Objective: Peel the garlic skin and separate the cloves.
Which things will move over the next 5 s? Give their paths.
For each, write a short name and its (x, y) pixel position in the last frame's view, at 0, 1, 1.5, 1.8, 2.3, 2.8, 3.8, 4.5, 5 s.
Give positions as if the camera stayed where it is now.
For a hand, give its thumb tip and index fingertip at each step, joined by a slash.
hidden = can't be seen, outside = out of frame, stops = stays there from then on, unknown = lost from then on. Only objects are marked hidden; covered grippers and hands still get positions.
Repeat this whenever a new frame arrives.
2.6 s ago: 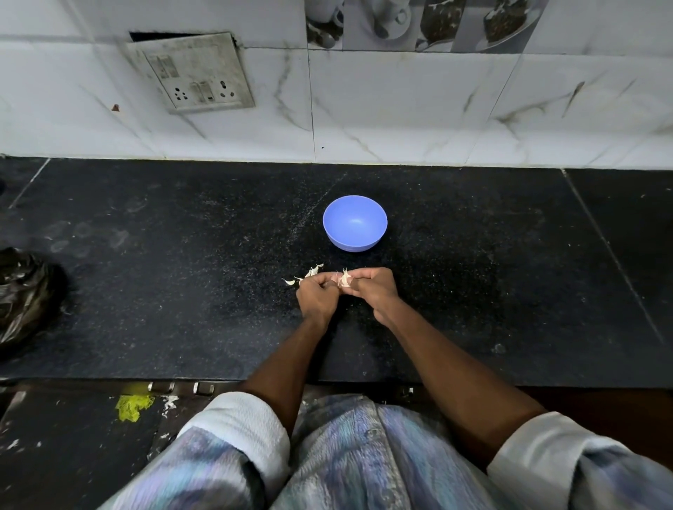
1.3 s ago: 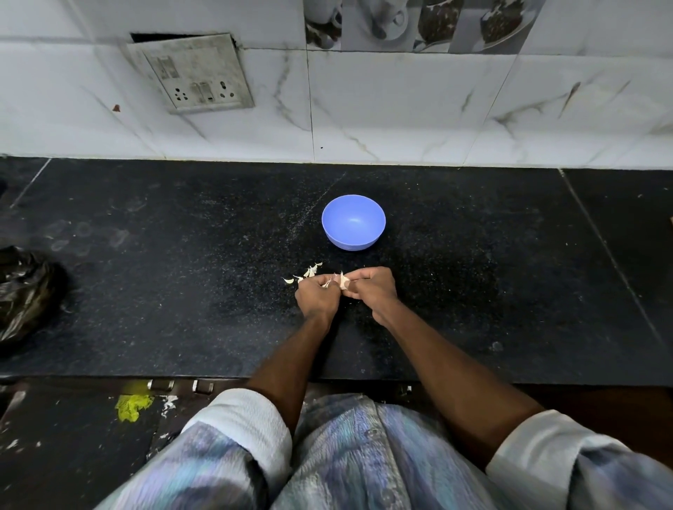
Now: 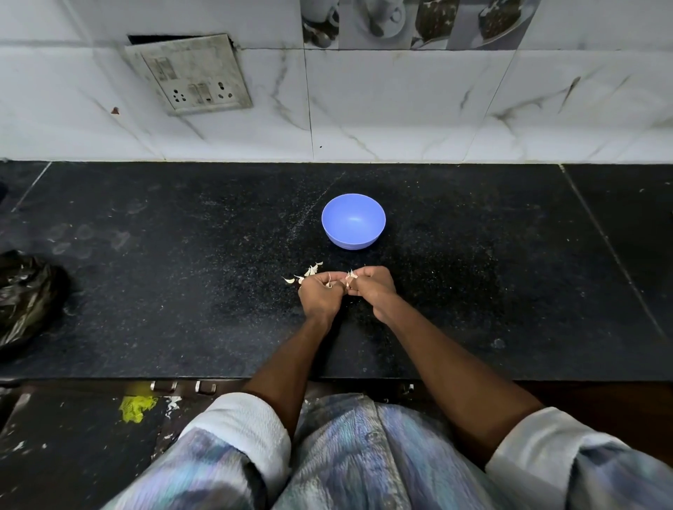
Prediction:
garlic bulb with stem: (350, 279) (343, 272) (341, 273) (340, 267) (332, 268) (337, 266) (335, 262) (341, 267) (341, 277)
left hand: (340, 287)/(347, 280) (348, 277)/(344, 276) (337, 274)/(340, 271) (334, 273)/(341, 274) (330, 272)/(332, 269) (327, 283)/(336, 270) (335, 264)/(332, 260) (336, 269)/(341, 265) (334, 277)/(339, 272)
right hand: (343, 284)/(347, 280) (349, 278)/(346, 271) (346, 280)/(343, 272) (348, 273)/(345, 266) (335, 277)/(333, 268) (341, 272)/(342, 268) (339, 273)/(339, 265) (345, 278)/(346, 271) (343, 281)/(346, 273)

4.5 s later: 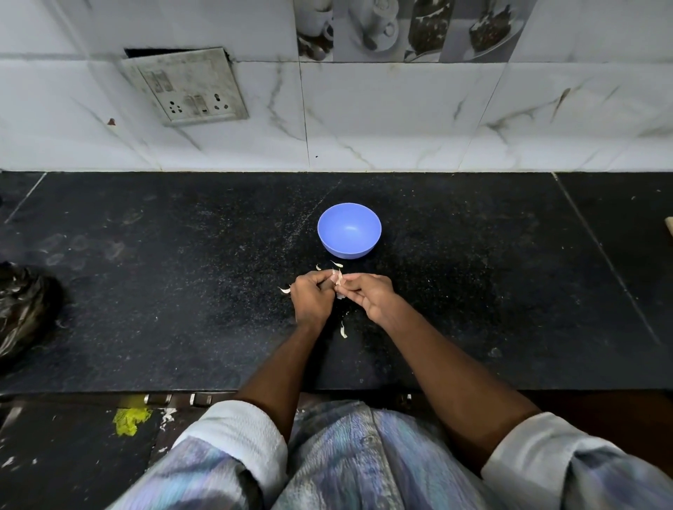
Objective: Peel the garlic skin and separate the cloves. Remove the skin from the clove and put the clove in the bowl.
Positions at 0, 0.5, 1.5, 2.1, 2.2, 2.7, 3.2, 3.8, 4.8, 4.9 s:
garlic bulb with stem: (336, 278) (337, 289) (364, 286) (379, 288) stops
slender garlic clove: (343, 331) (343, 331) (343, 331) (343, 331) (343, 331) (343, 331) (347, 327) (334, 275) (345, 301) (340, 301)
left hand: (332, 279)/(337, 275) (330, 287)/(335, 282) (301, 295)/(316, 270) (286, 289)/(296, 273) (282, 296)/(293, 277) (324, 305)/(321, 300) (339, 332)/(347, 325) (328, 284)/(335, 275) (339, 305)/(343, 304) (336, 308)/(340, 305)
right hand: (341, 288)/(342, 281) (339, 291)/(342, 282) (367, 279)/(359, 272) (331, 304)/(336, 300) (327, 333)/(327, 319) (343, 315)/(338, 312) (356, 291)/(345, 280) (362, 278)/(356, 268) (347, 300)/(345, 299) (346, 305)/(345, 302)

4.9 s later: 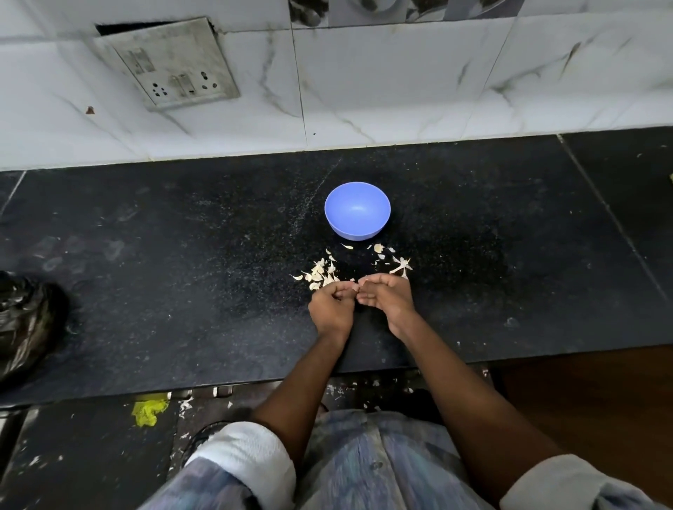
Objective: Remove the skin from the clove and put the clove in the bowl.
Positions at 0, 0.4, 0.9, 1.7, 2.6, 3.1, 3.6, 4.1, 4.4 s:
slender garlic clove: (355, 284) (359, 278) (359, 263) (358, 262) (359, 267) (361, 269) (366, 270) (364, 264) (362, 260)
left hand: (351, 291)/(355, 288) (352, 276)/(356, 273) (352, 267)/(357, 267) (351, 266)/(357, 266) (349, 266)/(359, 269) (355, 273)/(358, 274) (354, 269)/(357, 274) (351, 265)/(356, 268) (353, 261)/(356, 263)
right hand: (362, 288)/(360, 285) (359, 275)/(358, 276) (361, 267)/(360, 264) (360, 266)/(357, 262) (369, 256)/(363, 251) (363, 272)/(361, 275) (366, 278)/(361, 278) (364, 270)/(361, 269) (370, 264)/(363, 268)

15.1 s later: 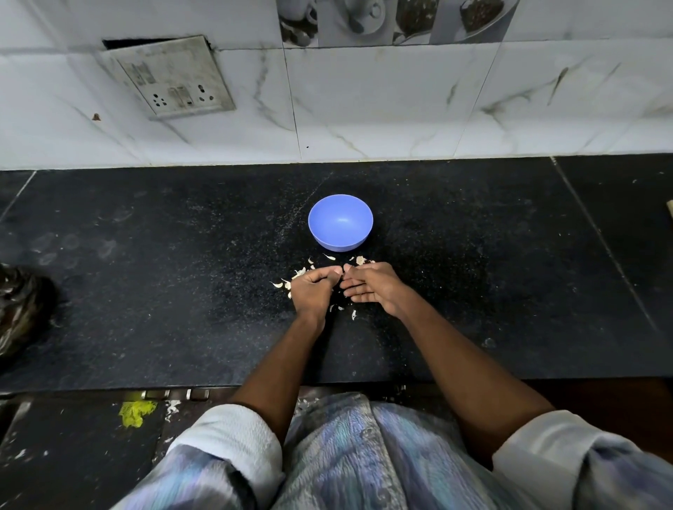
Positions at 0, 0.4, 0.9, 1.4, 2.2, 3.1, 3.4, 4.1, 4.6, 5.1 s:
slender garlic clove: (343, 272) (342, 269) (350, 229) (330, 232) stops
small garlic clove: hidden hidden hidden (313, 282) (332, 271) (350, 266) (348, 266) (346, 275) (344, 265) (346, 268)
left hand: (338, 275)/(340, 272) (335, 267)/(338, 266) (324, 263)/(335, 254) (292, 274)/(297, 263) (331, 282)/(332, 270) (346, 267)/(348, 260) (348, 269)/(346, 265) (337, 274)/(342, 267) (341, 266)/(340, 263) (340, 269)/(343, 270)
right hand: (344, 269)/(344, 276) (344, 270)/(340, 274) (352, 230)/(345, 230) (323, 286)/(315, 287) (332, 273)/(330, 274) (348, 269)/(343, 269) (349, 271)/(343, 270) (351, 284)/(344, 277) (348, 271)/(341, 264) (348, 268)/(347, 265)

